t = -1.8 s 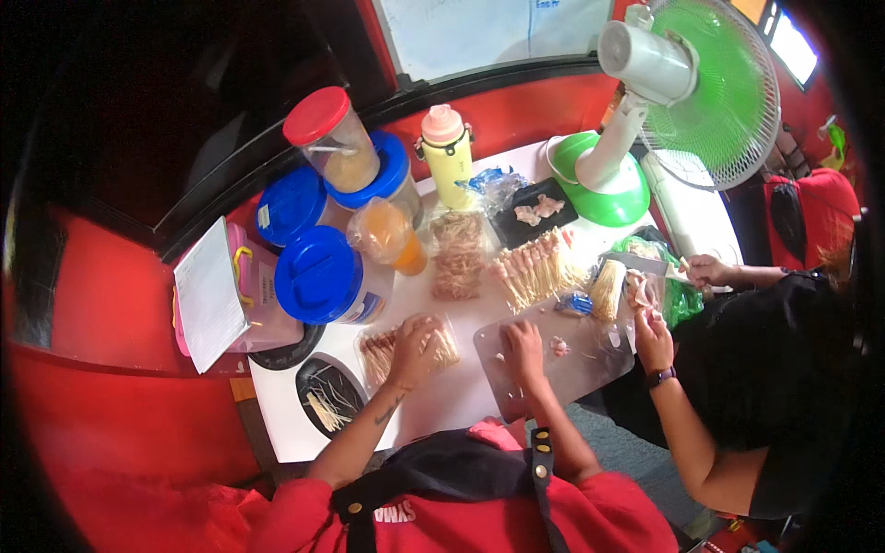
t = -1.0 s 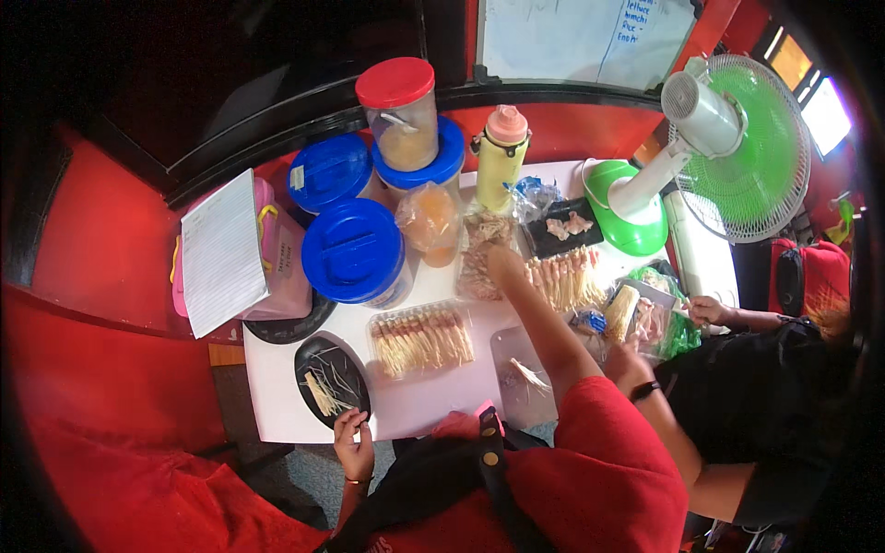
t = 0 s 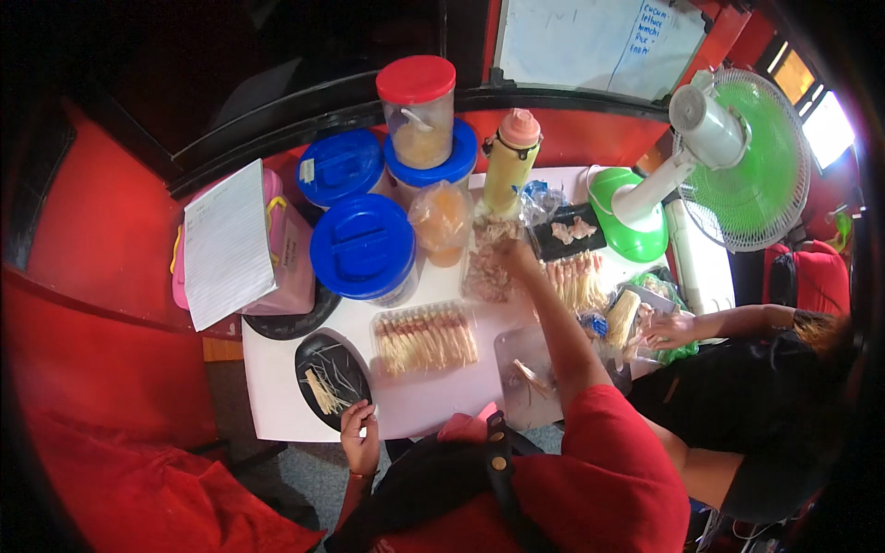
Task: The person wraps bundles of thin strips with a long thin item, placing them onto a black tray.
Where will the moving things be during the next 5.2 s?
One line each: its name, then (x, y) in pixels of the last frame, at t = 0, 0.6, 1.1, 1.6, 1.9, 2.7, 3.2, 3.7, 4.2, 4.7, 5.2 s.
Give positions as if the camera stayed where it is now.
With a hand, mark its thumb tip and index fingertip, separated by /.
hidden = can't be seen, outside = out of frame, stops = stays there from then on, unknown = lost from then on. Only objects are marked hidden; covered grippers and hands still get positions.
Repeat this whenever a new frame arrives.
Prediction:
thin strip of raw pork: hidden hidden hidden hidden hidden (492, 281) (487, 280) (494, 272) (491, 265) (491, 261) (493, 257)
left hand: (371, 419)/(372, 408) (383, 413)/(384, 403) (382, 414)/(384, 404) (389, 408)/(390, 398) (426, 368)/(426, 358) (488, 286)/(488, 281) (473, 281)/(475, 281) (481, 274)/(478, 271) (471, 263)/(473, 266) (485, 265)/(484, 259) (483, 257)/(472, 250)
right hand: (498, 251)/(500, 248) (495, 257)/(496, 254) (497, 255)/(498, 252) (498, 273)/(492, 265) (492, 274)/(486, 263) (498, 286)/(497, 268) (500, 283)/(495, 269) (503, 276)/(498, 267) (511, 274)/(505, 268) (494, 268)/(491, 258) (497, 262)/(495, 259)

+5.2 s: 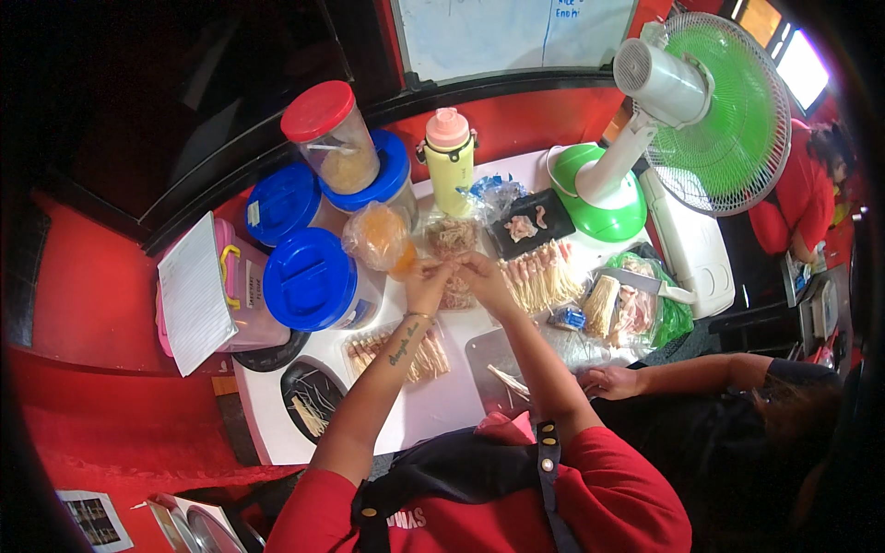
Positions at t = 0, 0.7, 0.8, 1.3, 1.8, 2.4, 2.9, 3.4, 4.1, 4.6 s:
thin strip of raw pork: (452, 263) (457, 263) (454, 263) (467, 262) (455, 260) (463, 246) (459, 261) (432, 339) (420, 432) (399, 419)
left hand: (443, 264)/(432, 258) (437, 268)/(438, 273) (433, 267)/(436, 273) (448, 275)/(445, 266) (450, 272)/(448, 266) (444, 285)/(443, 268) (442, 275)/(447, 249) (435, 349)/(442, 343) (414, 437)/(416, 433) (402, 425)/(401, 421)
right hand: (454, 268)/(452, 266) (470, 262)/(466, 262) (472, 260)/(468, 261) (470, 257)/(465, 255) (468, 253)/(463, 251) (491, 226)/(486, 229) (464, 276)/(469, 275) (452, 351)/(447, 344) (436, 432)/(431, 422) (503, 374)/(508, 363)

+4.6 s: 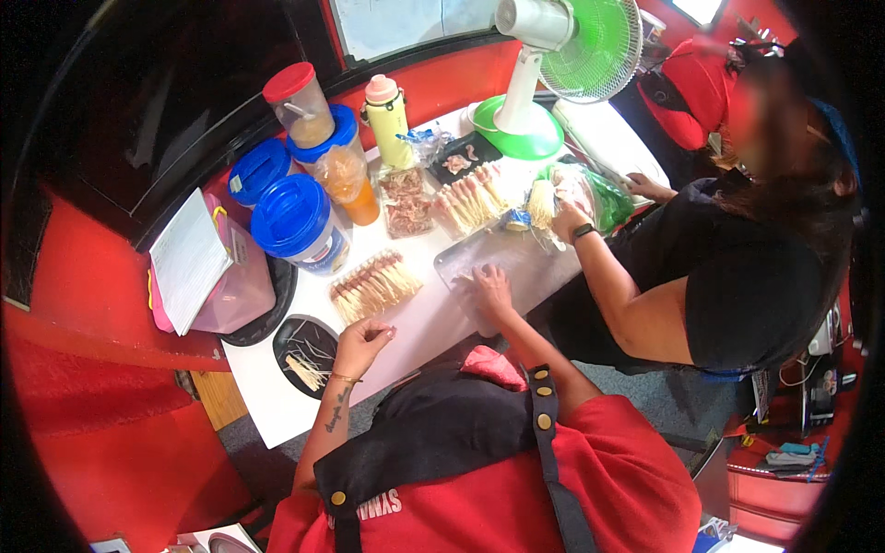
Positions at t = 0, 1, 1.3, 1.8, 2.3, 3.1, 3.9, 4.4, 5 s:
small enoki mushroom bundle: (473, 281) (489, 263) (496, 260) (473, 293) (469, 297) (474, 290) hidden hidden hidden
thin strip of raw pork: (386, 329) (467, 286) (473, 290) (470, 293) (472, 291) (475, 287) hidden hidden hidden
left hand: (390, 334)/(389, 332) (472, 279)/(469, 280) (465, 295)/(466, 294) (466, 308)/(462, 309) (465, 308)/(460, 307) (468, 300)/(464, 297) (474, 283)/(469, 270) (416, 308)/(411, 298) (402, 310)/(399, 297)
right hand: (473, 286)/(474, 276) (483, 259)/(488, 261) (493, 261)/(494, 263) (476, 300)/(476, 293) (479, 307)/(478, 298) (474, 302)/(473, 291) (542, 277)/(528, 282) (534, 300)/(530, 296) (534, 296)/(525, 294)

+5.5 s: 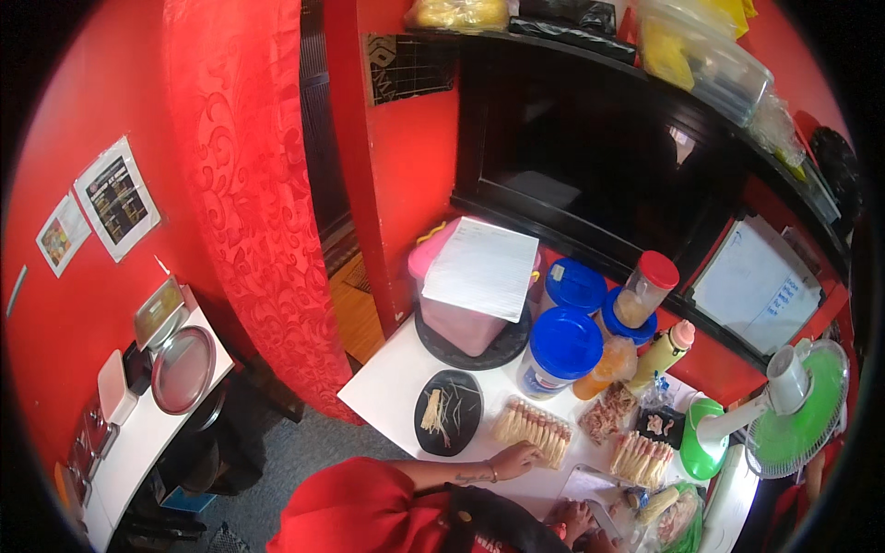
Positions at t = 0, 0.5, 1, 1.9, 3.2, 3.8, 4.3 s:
left hand: (528, 464)/(538, 457) (530, 464)/(538, 458) (521, 480)/(529, 473) (559, 506)/(560, 509) (558, 501)/(560, 499) (558, 497)/(559, 493) (561, 489)/(562, 490)
right hand: (600, 536)/(590, 529) (585, 549)/(588, 540) (562, 517)/(575, 508) (554, 516)/(561, 514) (557, 510)/(564, 510) (561, 505)/(554, 508) (561, 502)/(560, 504)

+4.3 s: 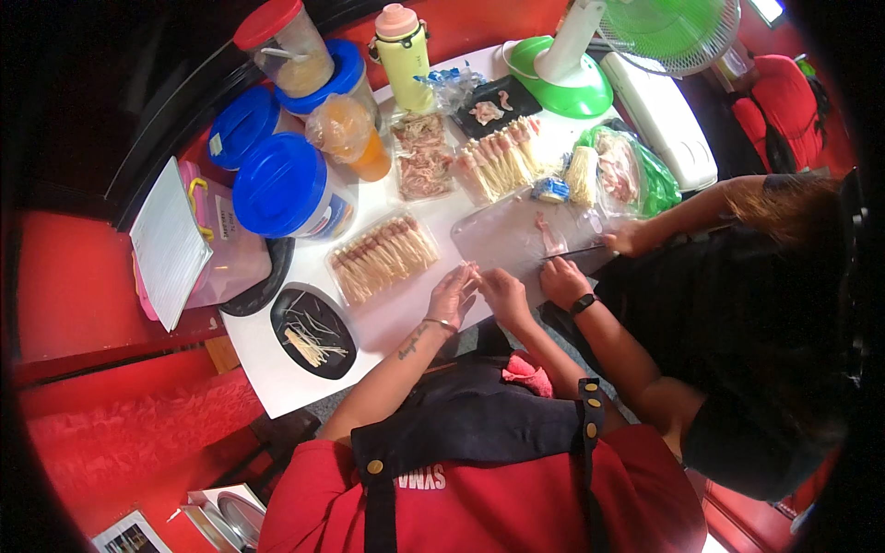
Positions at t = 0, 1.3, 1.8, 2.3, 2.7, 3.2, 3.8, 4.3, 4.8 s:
small enoki mushroom bundle: (478, 275) (459, 324) (419, 317) (416, 349) (412, 297) (405, 263) (431, 250) (426, 236) (436, 230)
thin strip of raw pork: (473, 270) (440, 300) (408, 307) (397, 324) (398, 274) (398, 251) (419, 230) (419, 221) (428, 218)
left hand: (465, 269)/(469, 266) (429, 304)/(437, 299) (397, 318)/(405, 309) (383, 318)/(402, 309) (393, 272)/(399, 270) (390, 249)/(403, 254) (364, 267)/(373, 266) (301, 364)/(303, 358) (304, 384)/(302, 379)
right hand: (479, 279)/(482, 280) (451, 303)/(442, 311) (414, 313)/(412, 315) (401, 321)/(392, 331) (405, 280)/(400, 267) (406, 260)/(404, 252) (425, 234)/(423, 233) (423, 218)/(421, 214) (430, 220)/(431, 215)

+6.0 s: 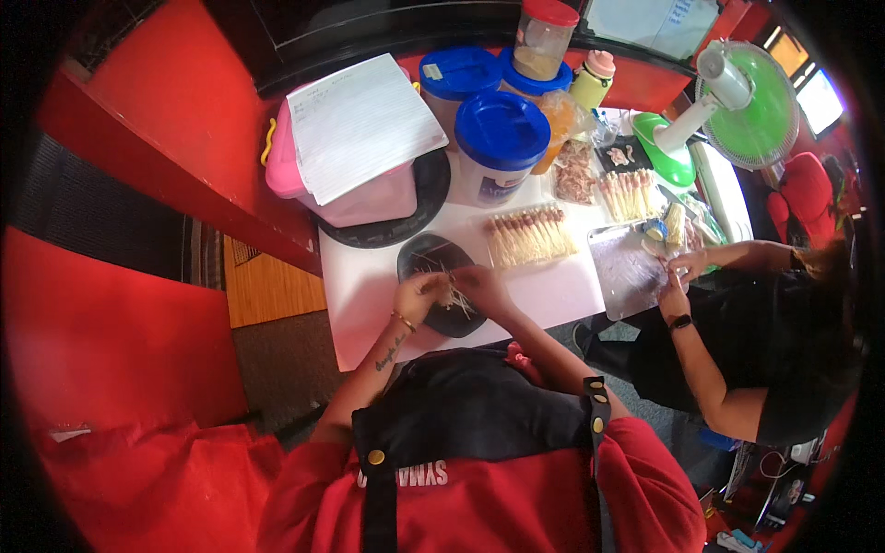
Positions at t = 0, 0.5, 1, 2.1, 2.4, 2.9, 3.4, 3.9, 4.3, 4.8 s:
left hand: (445, 286)/(447, 279) (444, 294)/(442, 284) (445, 296)/(446, 288) (445, 278)/(445, 273) (443, 280)/(441, 278) (442, 279)/(441, 269) (442, 273)/(441, 259) (444, 266)/(442, 256) (439, 274)/(446, 272) (442, 276)/(444, 261)
right hand: (458, 284)/(457, 274) (450, 296)/(451, 287) (455, 295)/(459, 286) (451, 275)/(450, 270) (447, 276)/(449, 270) (469, 268)/(466, 266) (468, 267)/(465, 256) (467, 262)/(462, 248) (444, 259)/(441, 253) (448, 281)/(449, 276)

